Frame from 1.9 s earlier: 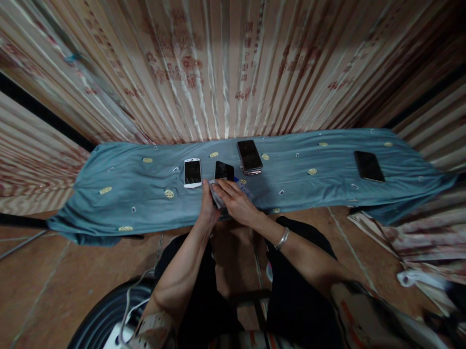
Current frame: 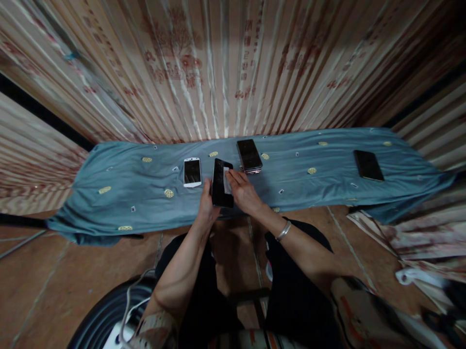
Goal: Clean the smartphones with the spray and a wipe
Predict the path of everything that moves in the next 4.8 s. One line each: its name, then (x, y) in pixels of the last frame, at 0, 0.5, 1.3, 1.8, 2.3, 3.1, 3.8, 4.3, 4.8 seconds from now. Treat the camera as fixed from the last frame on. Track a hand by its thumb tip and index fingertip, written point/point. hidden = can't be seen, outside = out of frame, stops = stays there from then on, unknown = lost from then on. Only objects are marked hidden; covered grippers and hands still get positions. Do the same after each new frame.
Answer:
small white wipe: (227, 181) (220, 191) (212, 194) (216, 194) (224, 178) (233, 172) (222, 184) (217, 189) (228, 179)
left hand: (208, 174)/(222, 175) (199, 174)/(214, 174) (196, 176)/(222, 174) (204, 177)/(223, 181) (218, 178)/(230, 173) (218, 176)/(230, 174) (209, 174)/(221, 174) (202, 172)/(214, 174) (215, 174)/(225, 175)
right hand: (234, 186)/(223, 173) (227, 197)/(214, 185) (217, 206)/(205, 195) (221, 197)/(209, 185) (228, 183)/(219, 171) (236, 178)/(227, 165) (227, 193)/(216, 179) (224, 200)/(210, 187) (232, 185)/(223, 172)

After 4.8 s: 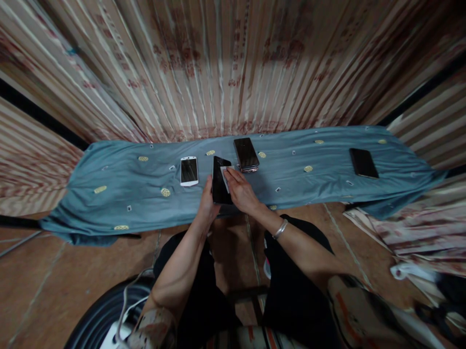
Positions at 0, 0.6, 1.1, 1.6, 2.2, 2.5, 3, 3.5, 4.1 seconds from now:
blue-purple gradient smartphone: (221, 180) (227, 187) (229, 184) (224, 180) (211, 178) (206, 177) (208, 177) (207, 177) (211, 173)
small white wipe: (225, 177) (231, 160) (237, 170) (233, 175) (220, 195) (216, 201) (213, 196) (214, 195) (212, 192)
left hand: (211, 173)/(222, 174) (224, 178)/(229, 175) (223, 175)/(230, 176) (219, 175)/(224, 171) (204, 171)/(209, 169) (193, 170)/(205, 168) (199, 171)/(205, 168) (202, 171)/(202, 166) (203, 174)/(206, 166)
right hand: (229, 184)/(220, 171) (231, 177)/(219, 167) (240, 170)/(231, 160) (233, 172)/(228, 172) (222, 193)/(214, 192) (219, 202)/(209, 198) (215, 199)/(214, 190) (213, 198)/(214, 193) (210, 191)/(213, 188)

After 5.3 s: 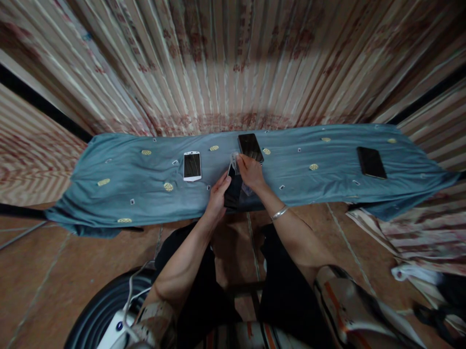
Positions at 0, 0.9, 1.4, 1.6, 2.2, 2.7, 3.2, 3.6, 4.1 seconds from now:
blue-purple gradient smartphone: (233, 186) (225, 175) (225, 170) (224, 168) (223, 169) (221, 168) (223, 175) (231, 185) (234, 188)
small white wipe: (234, 163) (233, 180) (236, 178) (236, 178) (233, 180) (226, 188) (225, 185) (232, 173) (234, 169)
left hand: (231, 176)/(232, 170) (219, 166)/(224, 165) unknown
right hand: (236, 157)/(232, 161) (231, 174)/(230, 174) (235, 175)/(235, 175) (234, 176)/(235, 177) (233, 181)/(227, 173) (228, 185)/(221, 172) (231, 184)/(219, 174) (236, 178)/(227, 164) (238, 175)/(229, 160)

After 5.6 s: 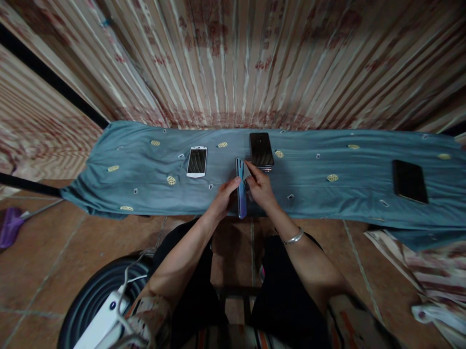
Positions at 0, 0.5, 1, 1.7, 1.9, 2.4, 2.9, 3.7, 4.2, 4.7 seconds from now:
blue-purple gradient smartphone: (241, 188) (237, 183) (239, 187) (222, 178) (223, 177) (222, 174) (224, 175) (223, 180) (233, 191) (237, 195)
small white wipe: (247, 173) (241, 175) (238, 186) (233, 205) (235, 203) (233, 200) (235, 200) (224, 199) (234, 185) (236, 175)
left hand: (243, 176)/(246, 182) (235, 172)/(236, 171) unknown
right hand: (244, 174)/(241, 162) (238, 175)/(235, 166) (236, 179)/(231, 173) (232, 196)/(229, 190) (233, 194)/(231, 190) (232, 189)/(225, 188) (233, 189)/(226, 188) (228, 200)/(216, 185) (237, 189)/(229, 171) (238, 186)/(229, 168)

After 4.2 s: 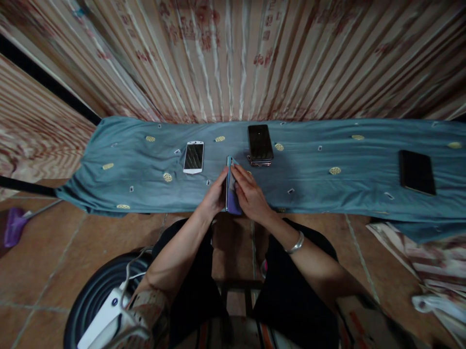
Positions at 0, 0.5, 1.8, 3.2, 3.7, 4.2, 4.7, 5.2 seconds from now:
blue-purple gradient smartphone: (232, 187) (235, 191) (212, 171) (231, 185) (238, 191) (235, 190) (239, 193) (240, 194)
small white wipe: (232, 180) (234, 170) (220, 197) (240, 176) (241, 164) (237, 165) (241, 166) (242, 163)
left hand: (228, 166)/(237, 166) (232, 167)/(239, 165) (200, 156)/(212, 158) (224, 167)/(235, 165) (233, 171)/(241, 169) (229, 171)/(238, 166) (233, 172)/(241, 167) (238, 173)/(245, 171)
right hand: (235, 185)/(226, 166) (236, 181)/(226, 163) (232, 203)/(218, 183) (240, 181)/(232, 167) (243, 177)/(235, 162) (239, 181)/(230, 166) (245, 176)/(235, 164) (246, 174)/(236, 162)

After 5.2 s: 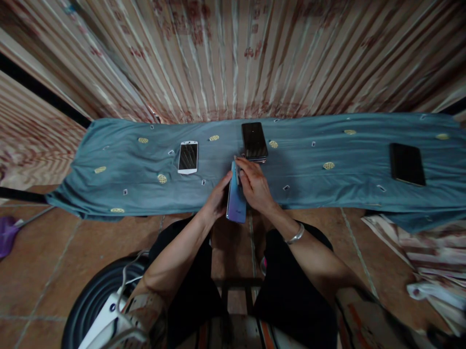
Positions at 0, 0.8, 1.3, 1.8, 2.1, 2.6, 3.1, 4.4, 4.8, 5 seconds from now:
blue-purple gradient smartphone: (236, 193) (228, 189) (225, 184) (221, 178) (219, 177) (216, 176) (226, 181) (229, 183) stops
small white wipe: (236, 162) (225, 170) (221, 180) (214, 188) (211, 194) (217, 189) (228, 173) (230, 168) stops
left hand: (232, 172)/(240, 170) (222, 169)/(233, 166) unknown
right hand: (240, 172)/(230, 161) (231, 184)/(219, 170) (227, 194)/(213, 180) (223, 203)/(206, 190) (221, 207)/(204, 198) (226, 202)/(209, 196) (233, 187)/(220, 174) (233, 181)/(221, 169) (235, 183)/(221, 171) (236, 180)/(223, 168)

